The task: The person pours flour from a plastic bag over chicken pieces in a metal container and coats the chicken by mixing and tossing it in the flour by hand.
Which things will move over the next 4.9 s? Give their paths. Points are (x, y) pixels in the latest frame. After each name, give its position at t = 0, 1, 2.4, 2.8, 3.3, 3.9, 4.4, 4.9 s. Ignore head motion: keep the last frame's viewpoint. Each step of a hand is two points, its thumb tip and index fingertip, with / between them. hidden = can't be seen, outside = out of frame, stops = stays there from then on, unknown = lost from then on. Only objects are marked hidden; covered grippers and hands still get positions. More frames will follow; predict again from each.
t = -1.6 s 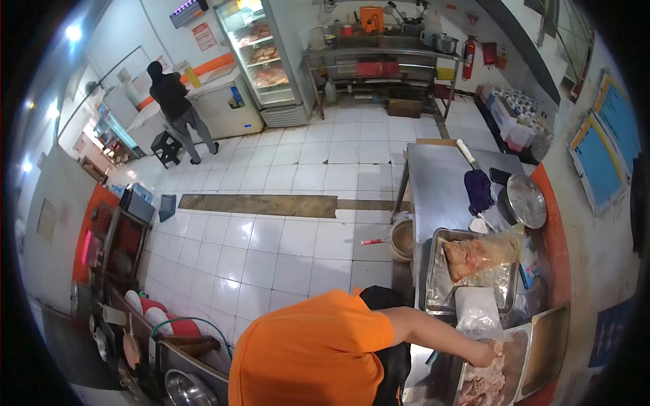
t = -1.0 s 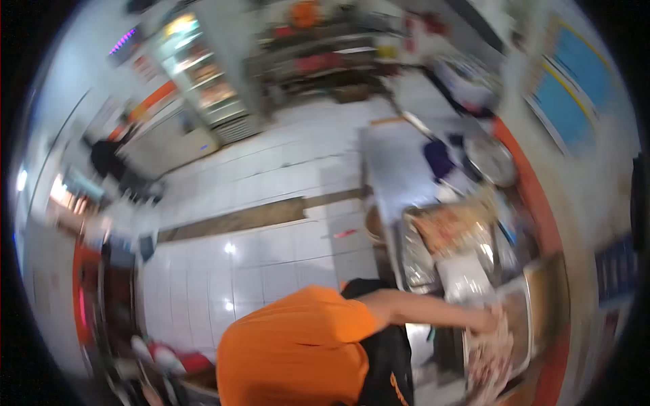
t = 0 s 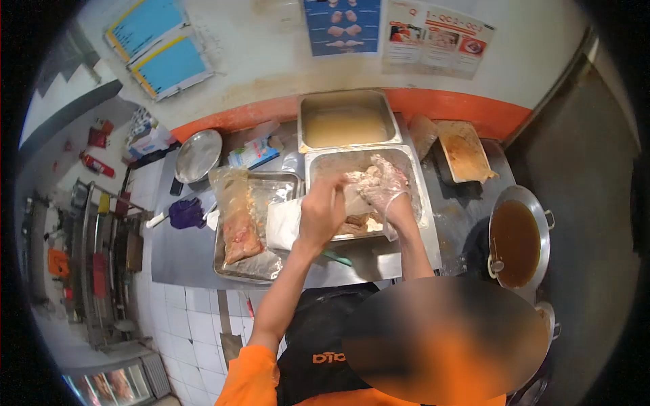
clear plastic bag of flour: (284, 223) hidden (274, 222) (256, 218) (237, 191) (285, 173) (289, 170) (296, 179)
left hand: (338, 188)/(344, 185) (355, 181)/(369, 179) (230, 253)/(233, 245) (255, 252)/(264, 248) (218, 213)/(225, 193) (250, 198)/(261, 179) (253, 195)/(264, 177) (263, 197)/(275, 178)
right hand: (363, 187)/(377, 158) (369, 219)/(375, 200) (279, 212)/(275, 211) (227, 211)/(221, 210) (234, 159)/(241, 152) (328, 167)/(329, 154) (337, 157)/(334, 152) (346, 168)/(345, 154)

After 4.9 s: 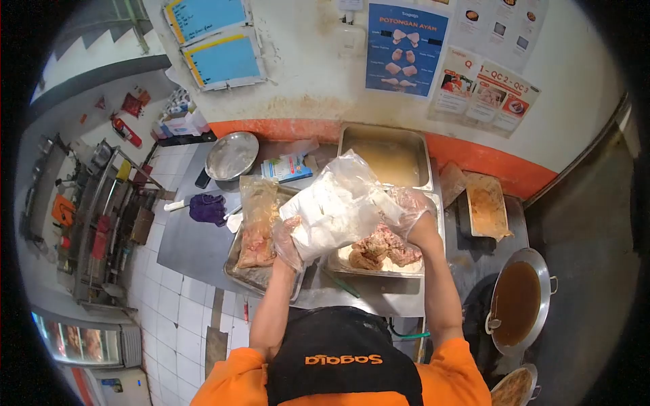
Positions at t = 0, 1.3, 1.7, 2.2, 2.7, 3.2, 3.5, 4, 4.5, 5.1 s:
clear plastic bag of flour: (330, 208) (332, 214) (330, 216) (325, 215) (329, 216) (346, 197) (372, 190) (387, 192) (378, 189) (360, 188)
left hand: (297, 220)/(311, 203) (297, 219)/(314, 207) (304, 222)/(319, 212) (303, 220)/(313, 217) (305, 217)/(319, 212) (336, 196)/(328, 180) (373, 184)/(375, 157) (392, 182)/(388, 159) (381, 185)/(379, 161) (351, 181)/(350, 158)
right hand: (383, 213)/(385, 199) (373, 241)/(377, 223) (374, 217)/(379, 205) (360, 215)/(361, 202) (368, 209)/(367, 188) (399, 203)/(404, 184) (417, 207)/(415, 201) (440, 210)/(441, 204) (434, 211)/(435, 206) (417, 209)/(417, 204)

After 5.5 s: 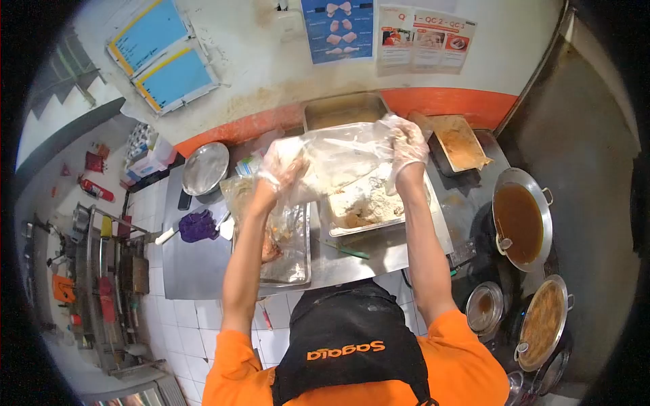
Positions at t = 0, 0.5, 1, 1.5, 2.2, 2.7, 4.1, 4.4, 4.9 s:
clear plastic bag of flour: (335, 157) (255, 202) (259, 216) stops
pile of chicken pieces: (370, 203) (370, 203) (370, 203) (378, 184) (378, 183) (384, 180) (365, 176) (366, 181) (367, 185)
left hand: (302, 159)/(294, 147) (267, 219)/(259, 216) (268, 243)/(265, 239) (343, 178)/(338, 176) (333, 181)/(336, 186) (349, 176)/(360, 180) (337, 160)/(353, 171) (347, 179)/(359, 185) (343, 161)/(352, 174)
right hand: (397, 130)/(395, 124) (235, 181)/(228, 179) (278, 190)/(276, 180) (392, 187)/(398, 170) (389, 177)/(391, 187) (381, 178)/(379, 179) (385, 178)/(382, 179) (366, 190)/(367, 187) (372, 172)/(374, 170)

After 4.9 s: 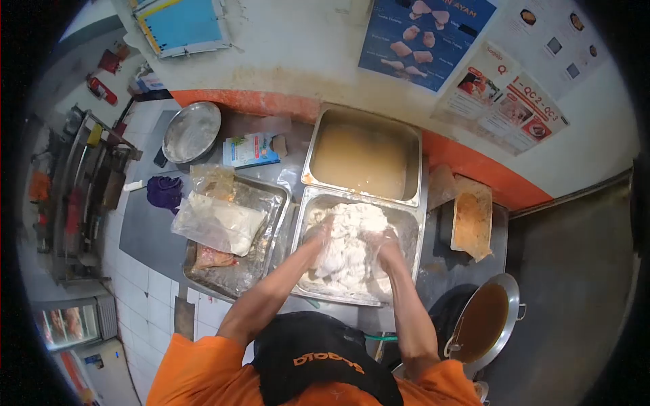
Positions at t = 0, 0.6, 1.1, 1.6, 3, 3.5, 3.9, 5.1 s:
pile of chicken pieces: (350, 246) (345, 244) (348, 245) (348, 243) (351, 247) (354, 242) (350, 243) (370, 258)
left hand: (336, 210)/(341, 221) (336, 226)/(337, 222) (331, 226)/(339, 227) (336, 224)/(334, 229) (323, 225)/(324, 223) (330, 224)/(337, 222) (344, 233)/(346, 235) (358, 244)/(383, 245)
right hand: (363, 234)/(367, 228) (352, 251)/(359, 236) (347, 245)/(364, 229) (347, 251)/(351, 244) (386, 242)/(388, 236) (361, 256)/(368, 253) (342, 253)/(353, 236) (361, 234)/(360, 226)

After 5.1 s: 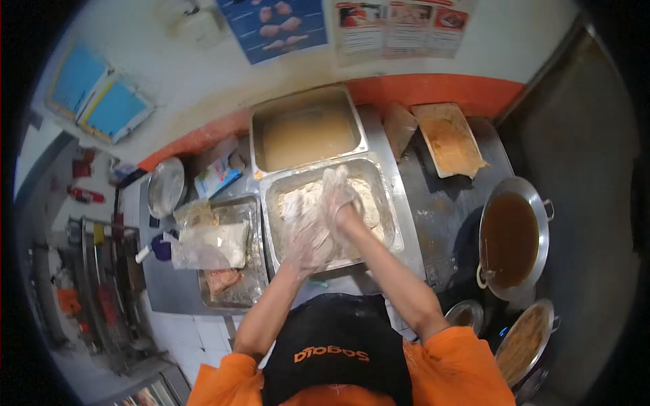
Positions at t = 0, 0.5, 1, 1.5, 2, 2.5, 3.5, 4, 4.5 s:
left hand: (300, 205)/(329, 196) (286, 192)/(288, 173) (282, 189)/(310, 177) (282, 223)/(280, 205) (276, 222)/(279, 213) (290, 229)/(289, 219) (315, 202)/(321, 205) (291, 210)/(300, 210) (290, 222)/(303, 218)
right hand: (321, 199)/(321, 193) (305, 265)/(308, 235) (316, 276)/(336, 232) (415, 282)/(413, 282) (419, 273)/(418, 276) (415, 274)/(413, 279) (323, 186)/(331, 195) (338, 222)/(345, 212) (319, 232)/(328, 210)

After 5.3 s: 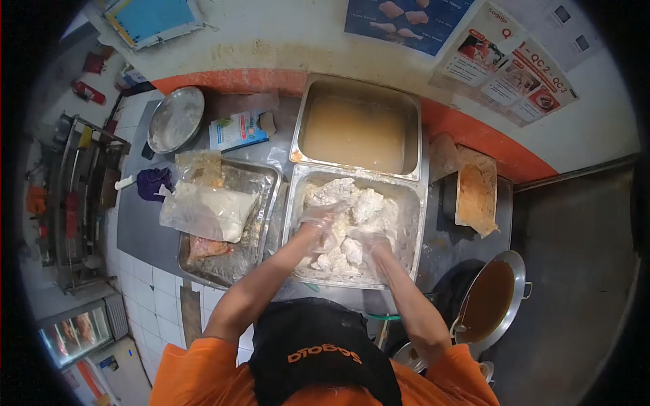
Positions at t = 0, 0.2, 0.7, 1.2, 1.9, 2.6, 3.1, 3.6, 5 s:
left hand: (337, 208)/(336, 212) (339, 216)/(332, 216) (347, 201)/(350, 194) (324, 238)/(326, 212) (307, 218)/(320, 217) (325, 216)/(332, 213) (326, 210)/(329, 210) (351, 192)/(345, 195) (330, 214)/(320, 216)
right hand: (353, 236)/(358, 237) (352, 227)/(357, 228) (370, 207)/(372, 211) (375, 211)/(382, 215) (367, 244)/(381, 228) (367, 247)/(371, 239) (368, 247)/(378, 243) (358, 222)/(370, 209) (351, 211)/(355, 206)

